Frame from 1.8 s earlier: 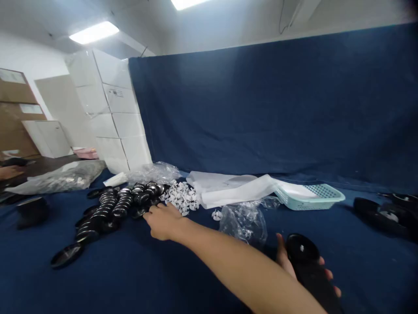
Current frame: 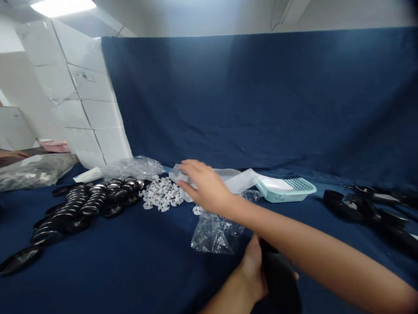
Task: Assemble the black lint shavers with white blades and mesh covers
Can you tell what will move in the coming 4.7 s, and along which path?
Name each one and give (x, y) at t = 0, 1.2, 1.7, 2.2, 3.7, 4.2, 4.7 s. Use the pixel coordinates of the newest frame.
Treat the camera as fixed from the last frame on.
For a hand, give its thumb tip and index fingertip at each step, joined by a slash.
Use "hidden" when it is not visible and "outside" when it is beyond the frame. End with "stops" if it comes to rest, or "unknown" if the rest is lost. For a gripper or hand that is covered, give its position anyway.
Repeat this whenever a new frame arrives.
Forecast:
black lint shaver body: (281, 279) (380, 279) (382, 287) (383, 287) (390, 294) (395, 297) (396, 297)
white blade rotor: hidden (410, 236) (405, 241) (398, 235) (394, 250) (398, 256) (392, 252)
left hand: (261, 227)/(289, 247) (351, 231)/(392, 267) (343, 231)/(389, 266) (345, 230)/(389, 266) (354, 235)/(389, 259) (359, 235)/(393, 264) (365, 237)/(387, 259)
right hand: (183, 184)/(180, 172) outside/(408, 225) outside/(399, 227) outside/(398, 223) (406, 265)/(396, 250) (415, 259)/(387, 245) (408, 259)/(396, 253)

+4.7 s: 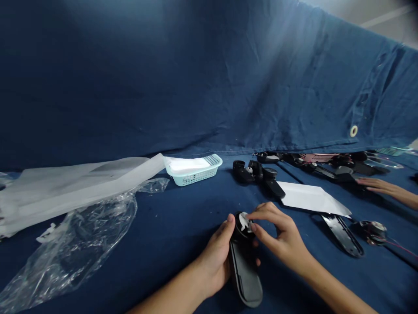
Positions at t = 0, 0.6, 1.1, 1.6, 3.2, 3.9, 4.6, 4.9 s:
black lint shaver body: (244, 263) (245, 262) (245, 260) (245, 263) outside (146, 303) (159, 291) (164, 301)
white blade rotor: (245, 222) (247, 222) (244, 223) (244, 224) (184, 257) (149, 259) (157, 241) (169, 248)
round black-rimmed mesh cover: hidden hidden hidden hidden hidden hidden outside (190, 220)
left hand: (232, 213)/(248, 225) (232, 213)/(248, 225) (230, 213)/(247, 224) (230, 213)/(248, 227) (159, 265)/(192, 266) (146, 267)/(163, 250) (148, 247)/(169, 247) (159, 249)/(185, 254)

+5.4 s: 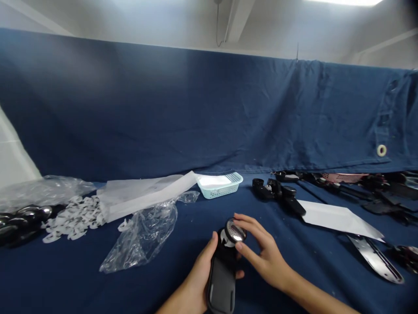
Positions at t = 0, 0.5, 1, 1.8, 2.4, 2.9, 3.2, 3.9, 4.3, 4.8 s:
black lint shaver body: (223, 272) (224, 283) (226, 282) (224, 283) (225, 281) (225, 285) (224, 283) (226, 277) (229, 287) (229, 287)
white blade rotor: (227, 238) (229, 242) (232, 246) (228, 244) (229, 242) (230, 246) (230, 245) (229, 241) hidden hidden
round black-rimmed mesh cover: (235, 231) (233, 246) (245, 231) (254, 256) (254, 264) (256, 265) (254, 265) (254, 253) (242, 249) (242, 251)
left hand: (218, 232)/(235, 242) (218, 235)/(232, 242) (220, 234)/(235, 245) (221, 237)/(229, 245) (223, 238)/(229, 244) (226, 240)/(229, 245) (226, 239)/(230, 247) (223, 234)/(231, 243) (221, 237)/(235, 242) (231, 246)/(234, 243)
right hand: (239, 245)/(234, 226) (238, 261)/(231, 240) (250, 245)/(247, 228) (254, 267)/(234, 243) (255, 278)/(232, 249) (258, 278)/(231, 248) (256, 278)/(230, 243) (252, 266)/(232, 239) (241, 263)/(231, 239) (239, 273)/(237, 229)

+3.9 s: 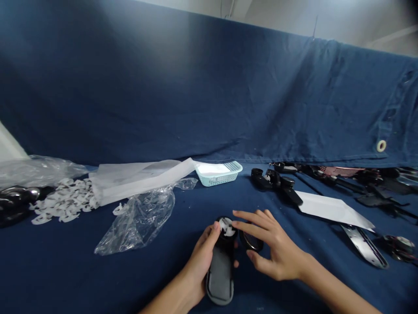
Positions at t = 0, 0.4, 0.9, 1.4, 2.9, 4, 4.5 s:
black lint shaver body: (222, 262) (225, 270) (225, 271) (224, 264) (262, 205) (251, 227) (248, 229)
round black-rimmed mesh cover: (252, 240) (240, 236) (240, 238) (237, 229) (242, 202) (233, 223) (229, 228)
left hand: (221, 221)/(228, 229) (219, 224)/(231, 229) (229, 233)/(231, 229) (232, 229)/(232, 226) (247, 189)/(245, 201) (239, 239)/(222, 207) (245, 251)/(223, 209)
right hand: (249, 252)/(231, 226) (239, 249)/(229, 226) (236, 258)/(235, 217) (242, 255)/(241, 200) (263, 217)/(261, 190) (252, 225)/(245, 209) (247, 229)/(242, 212)

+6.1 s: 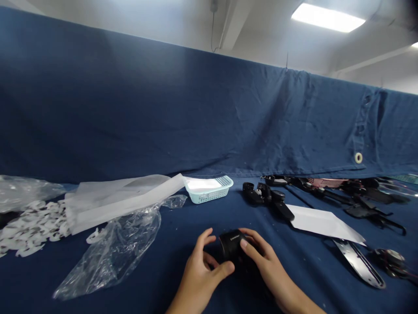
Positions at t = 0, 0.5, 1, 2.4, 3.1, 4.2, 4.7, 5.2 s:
black lint shaver body: (242, 253) (244, 260) (247, 265) (265, 257) (256, 246) (267, 257) (268, 259) (260, 253)
round black-rimmed mesh cover: (220, 249) (221, 253) (220, 247) (246, 235) (236, 228) (247, 249) (250, 257) (239, 231)
left hand: (230, 258)/(213, 231) (234, 267)/(211, 229) (228, 256)/(220, 237) (252, 248)/(243, 217) (244, 233)/(234, 213) (249, 258)/(247, 226) (251, 263)/(252, 233) (245, 239)/(238, 217)
right hand: (241, 240)/(238, 232) (239, 242)/(235, 236) (241, 239)/(235, 236) (258, 228)/(241, 237) (264, 245)/(251, 220) (276, 259)/(256, 227) (277, 261)/(260, 233) (265, 240)/(249, 225)

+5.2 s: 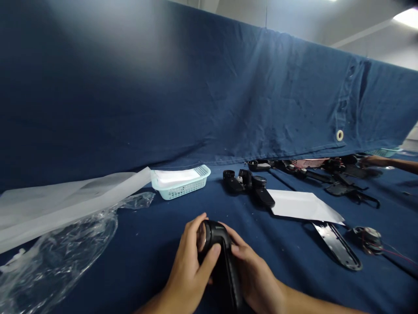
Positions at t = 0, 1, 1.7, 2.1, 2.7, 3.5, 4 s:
black lint shaver body: (226, 263) (234, 277) (237, 237) (239, 233) (234, 231) (241, 243) (231, 247)
round black-rimmed mesh cover: (203, 237) (199, 252) (218, 216) (221, 211) (215, 212) (213, 227) (200, 231)
left hand: (211, 246)/(205, 219) (222, 267)/(202, 229) (210, 232)/(201, 212) (211, 233)/(207, 221) (220, 232)/(204, 208) (216, 239)/(210, 215) (203, 249)/(198, 222)
right hand: (232, 246)/(217, 226) (227, 232)/(199, 281) (242, 219)/(227, 206) (241, 212)/(224, 211) (235, 213)/(222, 219) (236, 219)/(219, 233) (243, 263)/(224, 211)

